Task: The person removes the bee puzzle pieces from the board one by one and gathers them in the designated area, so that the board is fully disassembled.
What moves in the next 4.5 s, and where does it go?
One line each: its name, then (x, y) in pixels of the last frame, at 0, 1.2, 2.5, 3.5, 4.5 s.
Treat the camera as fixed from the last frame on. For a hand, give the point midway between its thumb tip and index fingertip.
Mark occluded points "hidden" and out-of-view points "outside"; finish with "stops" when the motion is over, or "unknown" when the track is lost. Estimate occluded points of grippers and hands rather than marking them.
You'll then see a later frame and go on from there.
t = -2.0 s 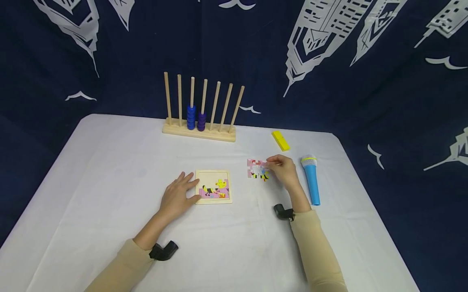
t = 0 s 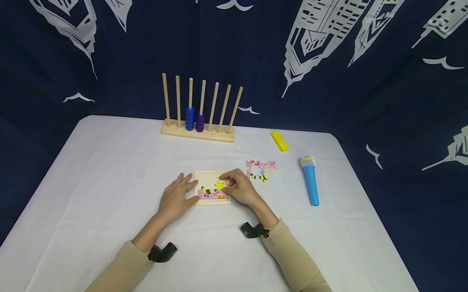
yellow bee-face puzzle piece: (221, 184) (222, 184) (241, 175) (272, 174) (271, 174)
right hand: (227, 184) (226, 185) (247, 171) (281, 171) (280, 167)

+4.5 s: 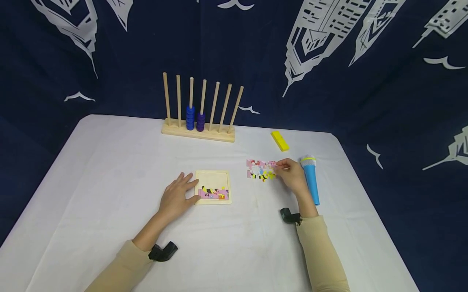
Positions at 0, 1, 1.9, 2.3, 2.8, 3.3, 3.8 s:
pink corner puzzle piece with bee tail: (203, 192) (203, 192) (204, 192) (204, 192) (203, 193) (203, 193) (225, 184)
right hand: (281, 167) (220, 177) (209, 191) (208, 193) (208, 193) (209, 189) (231, 179)

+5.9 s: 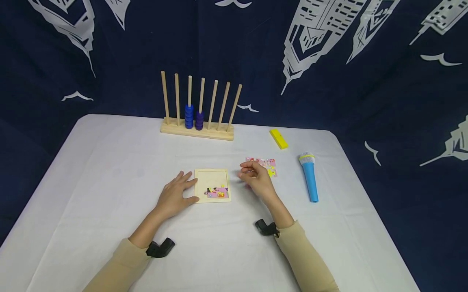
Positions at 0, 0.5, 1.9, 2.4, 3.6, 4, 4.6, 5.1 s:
pink edge puzzle piece with bee legs: (212, 193) (212, 193) (211, 193) (210, 192) (265, 180) (263, 182) stops
right hand: (244, 171) (217, 179) (217, 192) (217, 193) (271, 177) (270, 180) (275, 170) (256, 171)

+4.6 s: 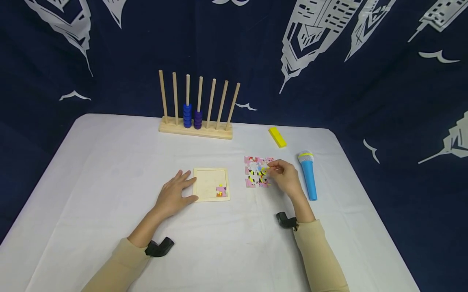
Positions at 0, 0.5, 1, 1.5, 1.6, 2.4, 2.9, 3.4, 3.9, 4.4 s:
pink corner puzzle piece with orange mark: (222, 192) (222, 192) (222, 192) (221, 192) (221, 192) (222, 191) (221, 192) (221, 191) (240, 182) (276, 177)
right hand: (273, 169) (255, 170) (230, 178) (227, 185) (227, 186) (226, 189) (226, 190) (227, 190) (246, 178) (283, 173)

